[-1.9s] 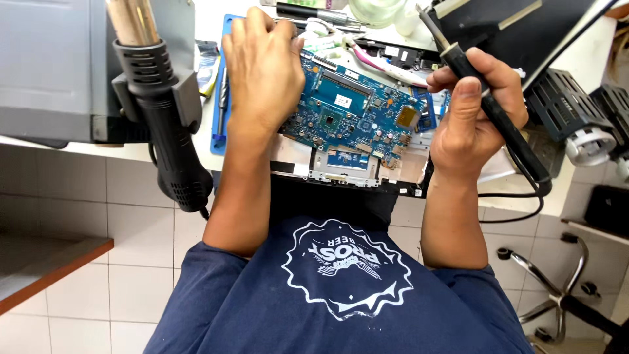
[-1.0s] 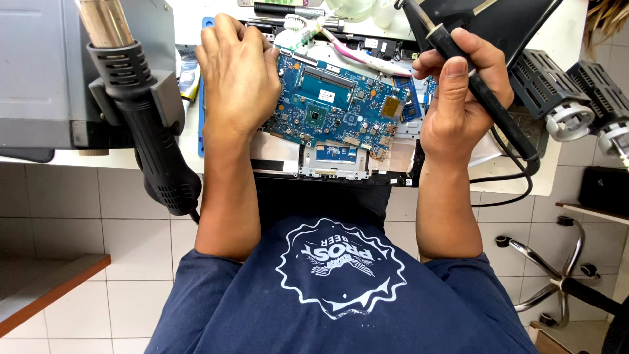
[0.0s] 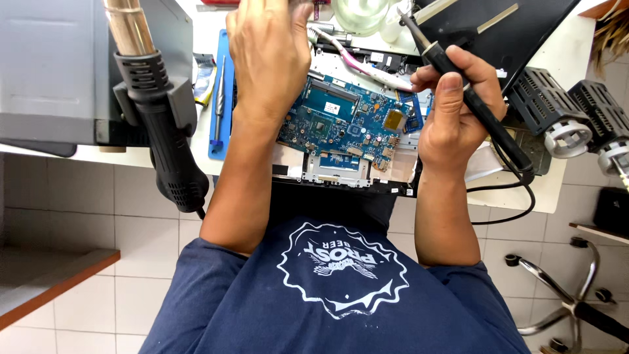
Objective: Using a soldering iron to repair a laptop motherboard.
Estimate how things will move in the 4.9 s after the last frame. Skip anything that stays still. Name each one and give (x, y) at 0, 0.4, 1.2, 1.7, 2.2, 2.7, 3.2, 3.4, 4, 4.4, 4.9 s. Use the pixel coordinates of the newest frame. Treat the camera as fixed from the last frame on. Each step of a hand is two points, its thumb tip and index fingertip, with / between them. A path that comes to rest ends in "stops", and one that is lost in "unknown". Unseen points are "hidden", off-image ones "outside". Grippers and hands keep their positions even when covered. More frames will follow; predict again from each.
clear flux syringe: (298, 5) (299, 36) (323, 77) (330, 79) (333, 78) (335, 80) (333, 85) (338, 88) (344, 93) (338, 90) (325, 92)
left hand: (304, 4)/(289, 4) (309, 38)/(298, 36) (338, 77)/(314, 33) (345, 86)/(331, 48) (347, 84)/(336, 48) (350, 84)/(343, 49) (347, 90)/(341, 54) (351, 94)/(345, 57) (356, 98)/(356, 67) (349, 94)/(342, 59) (337, 95)/(329, 60)

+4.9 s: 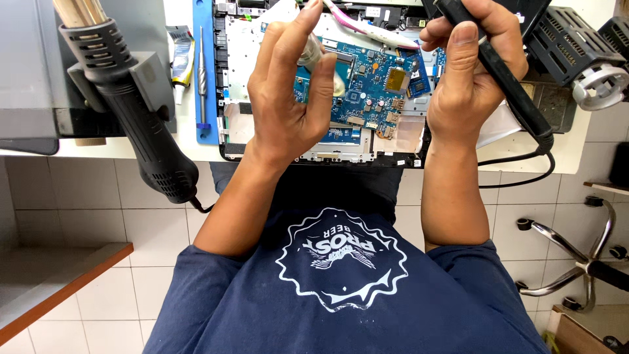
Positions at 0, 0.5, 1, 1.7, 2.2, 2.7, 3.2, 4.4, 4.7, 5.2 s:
black soldering iron: (488, 59) (487, 55) (489, 54) (489, 55) (489, 56) (486, 63) (480, 75) (479, 63) (481, 58) (487, 59)
clear flux syringe: (314, 54) (304, 65) (306, 65) (313, 66) (330, 71) (332, 72) (346, 72) (243, 5) (257, 12) (259, 19)
left hand: (329, 57)/(315, 12) (332, 58)/(328, 18) (335, 60)/(333, 21) (338, 58)/(337, 22) (349, 68)/(350, 29) (348, 69)/(355, 32) (351, 70)/(358, 34) outside (254, 3)/outside (330, 143)/(335, 34)
right hand: (466, 27)/(463, 4) (467, 26)/(464, 2) (468, 25)/(466, 1) (468, 26)/(467, 1) (469, 27)/(469, 5) (463, 34)/(461, 9) (453, 44)/(455, 17) (458, 39)/(457, 8) (463, 39)/(463, 7) (468, 34)/(467, 5)

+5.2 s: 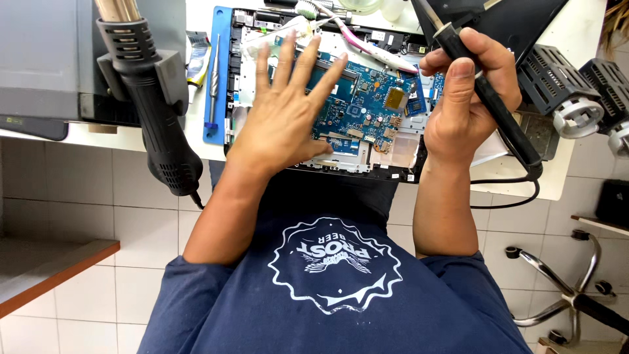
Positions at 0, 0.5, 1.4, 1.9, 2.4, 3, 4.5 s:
black soldering iron: (480, 86) (487, 85) (482, 98) (479, 100) (473, 101) (485, 98) (477, 98)
blue laptop motherboard: (339, 98) (342, 88) (320, 59) (323, 68) (317, 74) stops
left hand: (331, 154)/(344, 54) (335, 138)/(341, 40) (324, 111)/(314, 16) (311, 111)/(316, 23) (306, 115)/(316, 25) (303, 114)/(326, 29) (306, 112)/(323, 27)
right hand: (464, 63)/(464, 38) (474, 65)/(472, 38) (402, 72)/(406, 62) (403, 82)/(402, 78) (396, 85)/(396, 81) stops

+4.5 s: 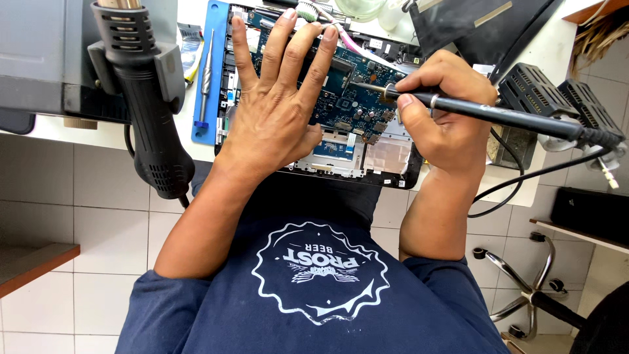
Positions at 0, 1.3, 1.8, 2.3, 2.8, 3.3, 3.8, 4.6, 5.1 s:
black soldering iron: (480, 111) (477, 109) (477, 109) (478, 110) (455, 144) (448, 152) (442, 147) (449, 148) (447, 146)
left hand: (305, 115)/(334, 31) (310, 123)/(341, 35) (310, 119)/(342, 36) (311, 121)/(340, 33) (321, 127)/(322, 25) (329, 132)/(320, 27) (329, 132)/(317, 32) (334, 129)/(320, 29) (336, 129)/(321, 15)
right hand: (402, 96)/(399, 89) (400, 95)/(399, 88) (398, 97)/(396, 91) (400, 95)/(398, 91) (395, 116)/(404, 105) (389, 120)/(395, 109) (385, 113)/(390, 104) (392, 117)/(396, 108) (392, 115)/(396, 104)

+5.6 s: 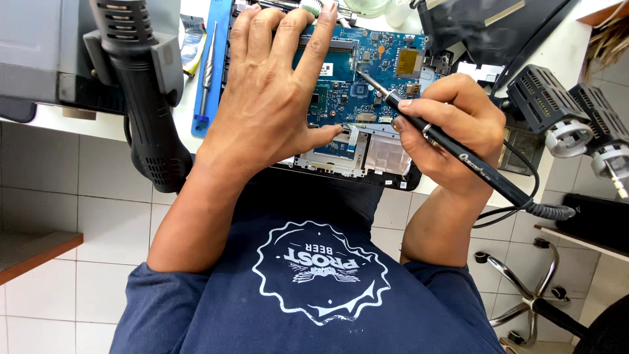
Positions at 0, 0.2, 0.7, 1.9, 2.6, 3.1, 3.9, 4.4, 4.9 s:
black soldering iron: (453, 148) (454, 146) (454, 145) (464, 141) (456, 137) (454, 135) (457, 138) (453, 136) (450, 133)
blue laptop motherboard: (336, 74) (337, 71) (338, 70) (326, 32) (320, 30) stops
left hand: (344, 125)/(331, 6) (339, 122)/(335, 5) (342, 121)/(335, 5) (355, 65)/outside (351, 64)/outside (349, 66)/outside (350, 69)/outside stops
right hand: (399, 116)/(404, 105) (399, 114)/(405, 102) (401, 117)/(407, 105) (419, 114)/(432, 103) (416, 114)/(429, 102) (413, 110)/(423, 102) (416, 115)/(427, 105) (412, 114)/(423, 104) (410, 110)/(421, 103)

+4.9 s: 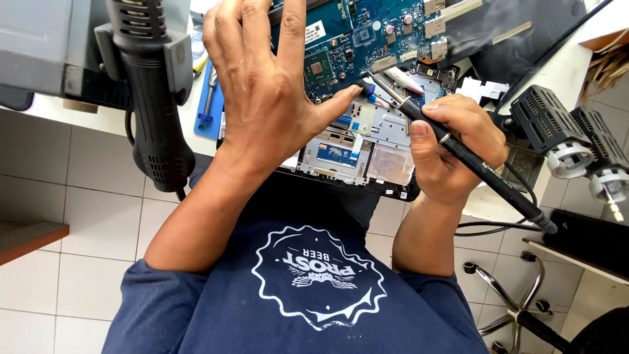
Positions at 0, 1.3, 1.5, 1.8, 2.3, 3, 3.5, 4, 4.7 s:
black soldering iron: (457, 148) (436, 156) (436, 156) (445, 156) (443, 155) (439, 156) (435, 154) (447, 153) (444, 157)
right hand: (418, 122)/(429, 115) (396, 125)/(407, 116) (398, 123)/(409, 114) (407, 125)/(419, 114) (403, 123)/(416, 115) (401, 125)/(412, 117) (398, 124)/(407, 115) (412, 124)/(422, 116) (410, 124)/(418, 116)

